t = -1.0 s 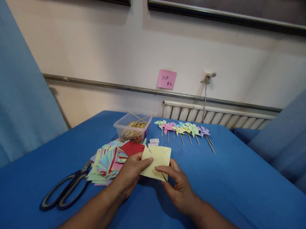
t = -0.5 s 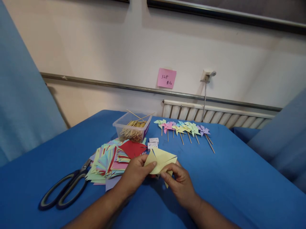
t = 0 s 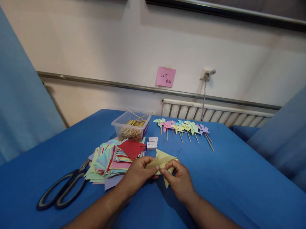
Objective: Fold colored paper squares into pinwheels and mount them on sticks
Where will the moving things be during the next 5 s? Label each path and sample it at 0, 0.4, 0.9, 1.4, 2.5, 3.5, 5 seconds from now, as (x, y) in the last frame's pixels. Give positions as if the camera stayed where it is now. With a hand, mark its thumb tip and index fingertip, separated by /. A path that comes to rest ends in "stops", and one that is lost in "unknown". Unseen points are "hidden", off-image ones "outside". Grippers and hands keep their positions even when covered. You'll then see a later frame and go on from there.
pale yellow paper square: (162, 164) (161, 164) (158, 161) (154, 160) (157, 161) (156, 161) (168, 160)
left hand: (163, 167)/(161, 166) (163, 171)/(161, 168) (159, 161)/(159, 162) (154, 156)/(156, 154) (160, 163)/(163, 160) (163, 167)/(162, 162) (164, 166)/(165, 167)
right hand: (162, 169)/(165, 173) (161, 171)/(164, 174) (164, 169)/(166, 172) (157, 182)/(149, 174) (164, 169)/(164, 173) (165, 169)/(165, 174) (172, 160)/(173, 157)

